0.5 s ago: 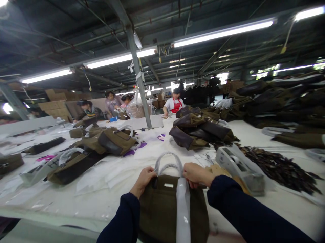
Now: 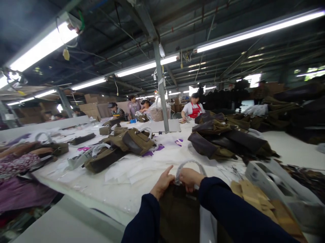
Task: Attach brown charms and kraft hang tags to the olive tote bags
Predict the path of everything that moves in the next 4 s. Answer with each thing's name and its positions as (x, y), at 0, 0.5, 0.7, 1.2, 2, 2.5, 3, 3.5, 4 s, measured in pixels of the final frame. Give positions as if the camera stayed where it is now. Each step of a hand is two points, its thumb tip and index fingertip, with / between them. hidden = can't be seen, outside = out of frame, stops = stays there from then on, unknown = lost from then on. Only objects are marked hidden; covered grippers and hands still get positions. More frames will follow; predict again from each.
olive tote bag with wrapped handles: (184, 215) (184, 214) (185, 214) (188, 212) (188, 234) (188, 230) (187, 214) (187, 207) (187, 207)
kraft hang tag with barcode: hidden hidden hidden hidden (171, 202) (174, 201) (178, 202) hidden hidden
left hand: (175, 179)/(174, 167) (181, 181)/(184, 177) (182, 182)/(184, 181) (176, 178)/(177, 182) (177, 186)/(177, 191) (176, 188)/(176, 183) (178, 195)/(181, 198) (178, 198)/(178, 197) (178, 195)/(179, 196)

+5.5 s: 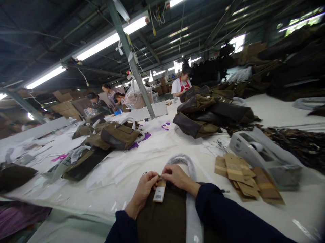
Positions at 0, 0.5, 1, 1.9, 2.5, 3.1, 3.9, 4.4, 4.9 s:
kraft hang tag with barcode: (160, 191) (160, 190) (160, 190) (161, 191) (166, 193) (167, 190) stops
left hand: (161, 177)/(160, 178) (161, 177)/(160, 178) (161, 176)/(161, 178) (161, 175)/(161, 176) (165, 185)/(168, 188) (163, 177)/(163, 180) (164, 178)/(163, 181) (164, 177)/(164, 180) (164, 178)/(164, 178)

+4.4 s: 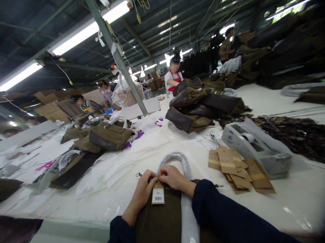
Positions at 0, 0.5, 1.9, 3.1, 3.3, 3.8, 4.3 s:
olive tote bag with wrapped handles: (167, 213) (166, 214) (174, 220) (175, 237) outside outside (174, 228)
kraft hang tag with barcode: (158, 193) (158, 193) (155, 228) (155, 228) (155, 228) (155, 228) hidden
left hand: (157, 177)/(157, 180) (157, 178)/(157, 178) (163, 174)/(160, 175) (112, 235)/(121, 222) (101, 220)/(115, 199) (144, 195)/(146, 202) (149, 183)/(144, 192)
right hand: (161, 179)/(161, 180) (161, 178)/(160, 179) (197, 187)/(197, 186) (210, 219)/(212, 230) outside outside (215, 223)/(215, 227)

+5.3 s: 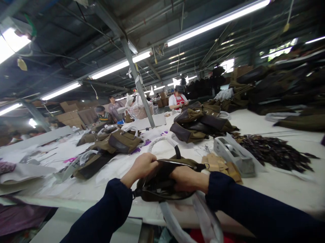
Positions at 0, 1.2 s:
left hand: (156, 163)/(152, 168) (160, 168)/(161, 173)

